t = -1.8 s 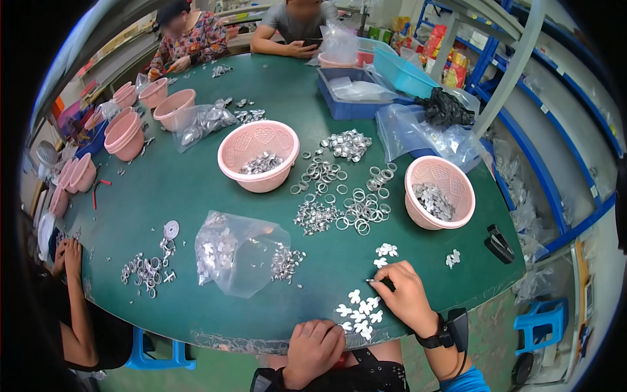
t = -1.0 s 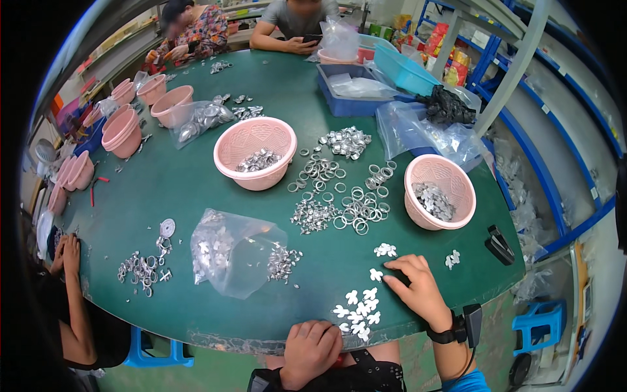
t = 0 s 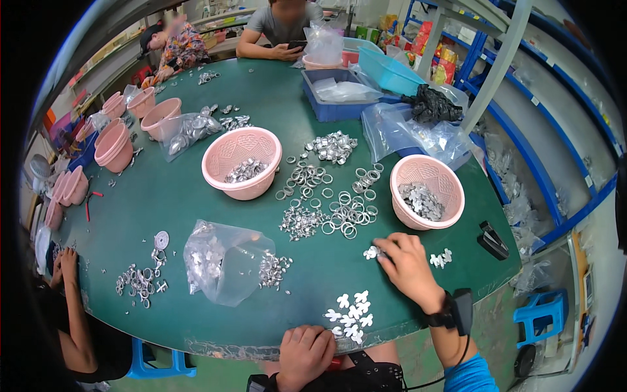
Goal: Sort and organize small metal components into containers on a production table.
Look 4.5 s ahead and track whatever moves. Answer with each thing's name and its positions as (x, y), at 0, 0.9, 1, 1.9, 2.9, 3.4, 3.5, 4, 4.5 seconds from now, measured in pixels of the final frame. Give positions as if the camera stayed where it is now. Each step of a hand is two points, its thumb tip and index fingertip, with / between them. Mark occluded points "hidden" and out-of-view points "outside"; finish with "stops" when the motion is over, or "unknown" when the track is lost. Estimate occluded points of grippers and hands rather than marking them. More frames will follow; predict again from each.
small bunch of flower-shaped metal pieces: (351, 317) (351, 317) (351, 317) (351, 317) (342, 321) (346, 322) (342, 319) (365, 308) (393, 294)
left hand: (328, 338)/(328, 335) (330, 338)/(330, 335) (329, 338)/(331, 335) (328, 339)/(328, 335) (325, 338)/(323, 332) (321, 343)/(322, 337) (322, 343)/(323, 337) (324, 342)/(323, 337) (309, 328)/(320, 309)
right hand: (384, 258)/(381, 246) (387, 301)/(382, 292) (392, 283)/(387, 270) (368, 273)/(372, 264) (336, 337)/(332, 306) (338, 331)/(338, 309) (338, 327)/(339, 310) (339, 319)/(346, 316) (370, 287)/(379, 295)

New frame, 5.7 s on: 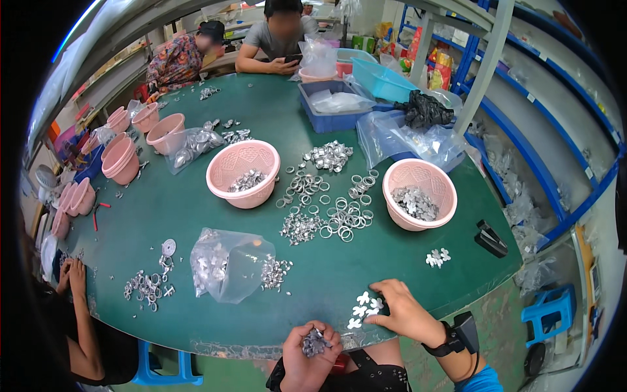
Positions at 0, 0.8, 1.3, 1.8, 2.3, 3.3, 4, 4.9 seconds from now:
small bunch of flower-shaped metal pieces: (315, 342) (317, 348) (328, 345) (331, 348) (329, 349) (335, 344) (332, 348) (363, 325)
left hand: (305, 325)/(318, 328) (307, 330)/(321, 334) (316, 331)/(339, 328) (321, 331)/(335, 332) (321, 339)/(336, 336) (320, 332)/(336, 322) (322, 331)/(335, 327) (322, 351)/(317, 345)
right hand: (369, 319)/(373, 292) (376, 305)/(376, 299) (368, 320)/(374, 310) (379, 323)/(381, 313) (366, 303)/(370, 293) (354, 328)/(357, 315) (353, 333)/(356, 324) (360, 303)/(350, 305)

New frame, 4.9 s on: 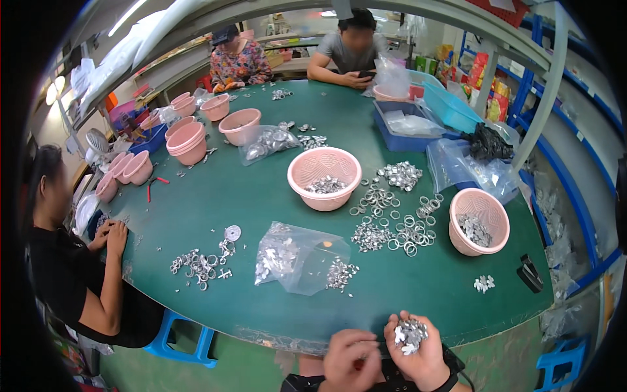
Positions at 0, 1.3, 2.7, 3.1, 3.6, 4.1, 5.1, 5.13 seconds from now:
pink plastic basket: (479, 221) (479, 221) (479, 221) (479, 224) (457, 243) (432, 259) (438, 267) (440, 267)
clear plastic bag of metal pieces: (297, 258) (297, 258) (274, 239) (298, 249) stops
large heap of flower-shaped metal pieces: (474, 229) (474, 229) (474, 229) (472, 230) (453, 243) (424, 274) (413, 315) (414, 315)
left hand: (375, 352)/(374, 344) (339, 338)/(338, 334) (245, 227)/(253, 231) (269, 278)/(268, 264) (372, 278)/(372, 268) (381, 257)/(388, 249) (379, 260)/(397, 255) (380, 259)/(397, 256)
right hand: (413, 314)/(404, 314) (416, 247)/(400, 246) (483, 301)/(479, 296) (483, 240)/(470, 244) (468, 273)/(473, 245) (449, 293)/(473, 260) (453, 293)/(480, 264) (455, 293)/(481, 264)

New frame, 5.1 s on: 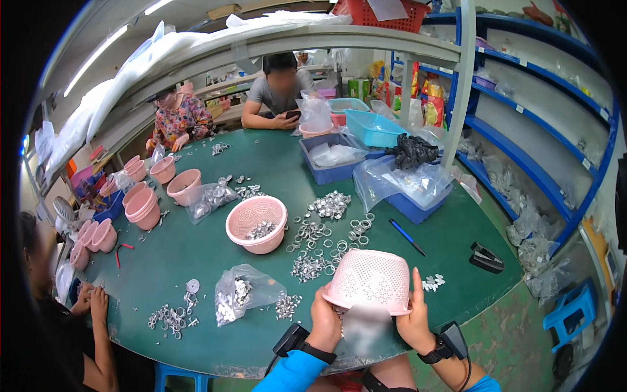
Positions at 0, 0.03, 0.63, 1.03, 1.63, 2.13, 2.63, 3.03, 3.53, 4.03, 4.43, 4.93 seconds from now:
pink plastic basket: (369, 282) (371, 282) (373, 279) (393, 258) (399, 232) stops
large heap of flower-shaped metal pieces: (364, 328) (365, 329) (366, 314) stops
left hand: (321, 286)/(338, 279) (321, 286)/(338, 279) (327, 283)/(343, 281) (352, 308)/(352, 295) (329, 336)/(330, 325) (307, 360)/(302, 366) (303, 362)/(297, 372) (295, 361)/(293, 366) (364, 363)/(357, 347) (362, 361)/(355, 354) (359, 370)/(352, 361) (364, 370)/(360, 360)
right hand: (399, 300)/(418, 268) (400, 300)/(419, 267) (397, 298)/(414, 265) (418, 277)/(420, 253) (419, 242)/(403, 257) (441, 309)/(444, 304) (442, 312)/(443, 311) (395, 341)/(396, 334) (391, 350)/(394, 338) (391, 354)/(395, 343) (394, 353)/(399, 343) (400, 354)/(405, 342)

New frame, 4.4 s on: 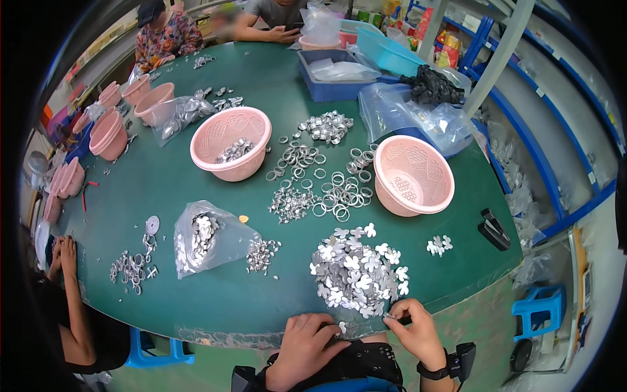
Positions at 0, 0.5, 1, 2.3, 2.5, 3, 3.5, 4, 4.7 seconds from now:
left hand: (344, 341)/(338, 330) (349, 341)/(346, 329) (366, 351)/(368, 360) (351, 357)/(367, 368) (351, 357)/(367, 366) (352, 357)/(368, 365) (348, 353)/(365, 364) (346, 351)/(360, 367) (342, 350)/(356, 367)
right hand: (385, 323)/(392, 312) (392, 326)/(400, 313) (380, 324)/(389, 311) (368, 325)/(374, 318) (372, 327)/(375, 319) (371, 333)/(376, 321) (376, 313)/(384, 304) (379, 334)/(378, 319) (378, 322)/(376, 312)

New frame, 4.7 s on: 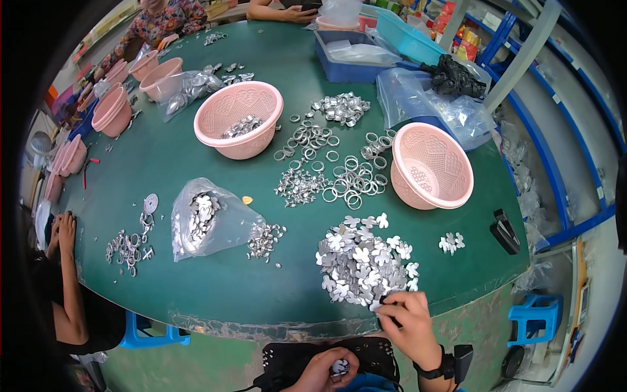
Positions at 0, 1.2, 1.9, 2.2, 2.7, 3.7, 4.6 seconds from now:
handful of flower-shaped metal pieces: (339, 367) (346, 367) (350, 360) (349, 370) (347, 368) (344, 362) (350, 359)
left hand: (342, 346)/(355, 365) (348, 347)/(359, 362) (344, 343)/(366, 347) (350, 348)/(366, 360) (350, 350)/(359, 360) (344, 345)/(360, 346) (346, 343)/(366, 343)
right hand: (381, 319)/(380, 308) (383, 307)/(390, 302) (377, 338)/(381, 324) (394, 304)/(404, 285) (393, 319)/(393, 313) (401, 304)/(408, 294) (381, 346)/(384, 333)

